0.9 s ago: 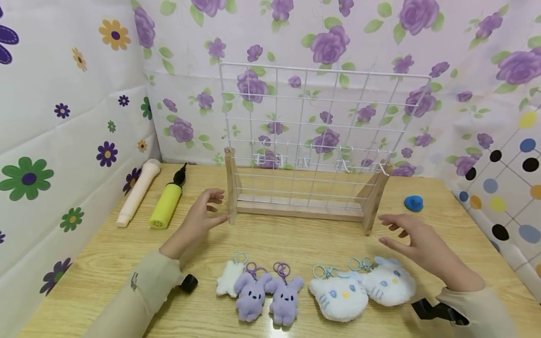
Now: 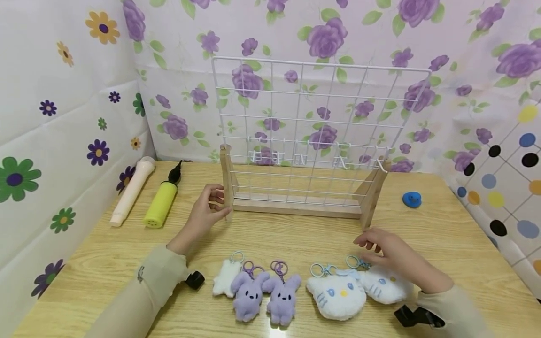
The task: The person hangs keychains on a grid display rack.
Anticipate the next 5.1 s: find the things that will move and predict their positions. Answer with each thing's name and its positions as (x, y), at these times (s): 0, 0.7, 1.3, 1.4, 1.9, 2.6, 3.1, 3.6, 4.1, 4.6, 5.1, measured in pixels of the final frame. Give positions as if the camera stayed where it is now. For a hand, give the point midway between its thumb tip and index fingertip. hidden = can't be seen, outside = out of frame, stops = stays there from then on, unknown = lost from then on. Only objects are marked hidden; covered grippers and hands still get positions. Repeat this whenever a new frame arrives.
white plush cat head keychain: (385, 286) (385, 286) (382, 289) (382, 289) (383, 288) (387, 286) (384, 281) (377, 260) (374, 236) (371, 216) (370, 203)
right hand: (352, 247) (346, 255) (346, 259) (346, 259) (350, 256) (367, 244) (378, 240) (384, 229) (385, 208) (386, 189) (386, 175)

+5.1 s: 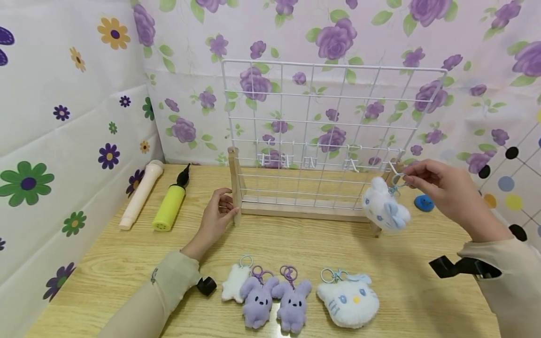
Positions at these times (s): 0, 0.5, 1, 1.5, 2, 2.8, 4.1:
right hand: (399, 177) (395, 174) (392, 174) (398, 170) (402, 178) (365, 225) (327, 265)

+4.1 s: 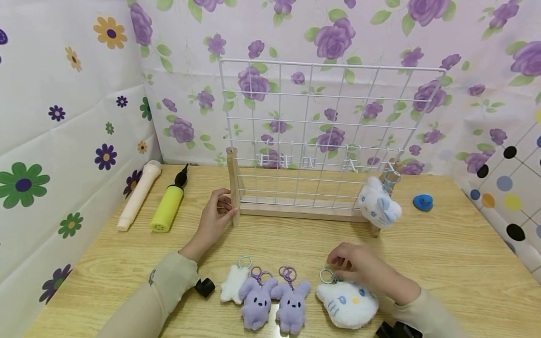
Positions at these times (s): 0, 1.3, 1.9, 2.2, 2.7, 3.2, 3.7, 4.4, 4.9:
white plush cat head keychain: (348, 305) (348, 305) (352, 313) (353, 313) (353, 313) (353, 312) (350, 304) (344, 263) (351, 245)
right hand: (326, 265) (323, 276) (323, 274) (322, 272) (327, 266) (331, 263) (338, 256) (347, 235) (353, 214)

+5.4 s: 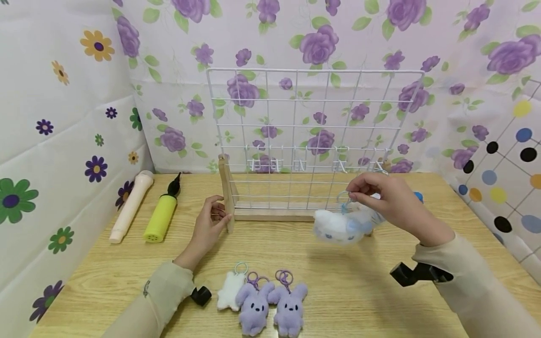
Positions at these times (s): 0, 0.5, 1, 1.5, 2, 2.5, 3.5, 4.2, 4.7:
white plush cat head keychain: (341, 225) (340, 211) (338, 203) (335, 201) stops
right hand: (345, 194) (345, 178) (343, 171) (340, 172) (341, 171) (344, 167) (334, 195) (315, 228) (305, 246)

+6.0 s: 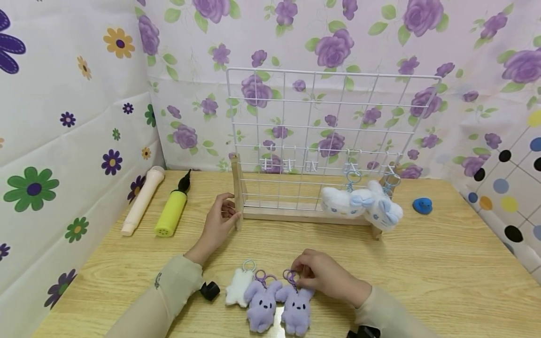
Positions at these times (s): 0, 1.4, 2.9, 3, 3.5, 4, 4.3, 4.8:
purple plush bunny keychain: (297, 310) (297, 309) (301, 292) (302, 289) (308, 266) (307, 238) (309, 225) (310, 204)
right hand: (290, 274) (290, 276) (304, 259) (305, 257) (310, 239) (311, 211) (312, 198) (316, 178)

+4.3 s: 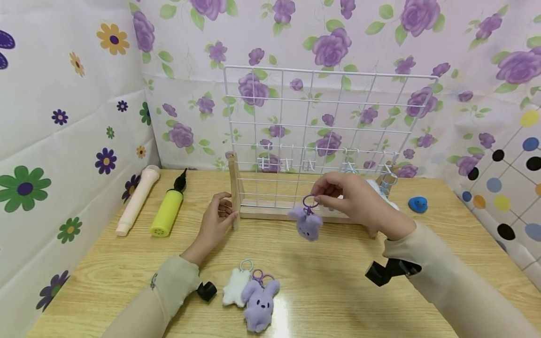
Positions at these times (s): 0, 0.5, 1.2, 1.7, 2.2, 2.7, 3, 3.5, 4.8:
purple plush bunny keychain: (308, 224) (309, 204) (307, 196) stops
right hand: (310, 197) (313, 177) (312, 169) (311, 170) (311, 169) (316, 163) (318, 162) (312, 178) (268, 255)

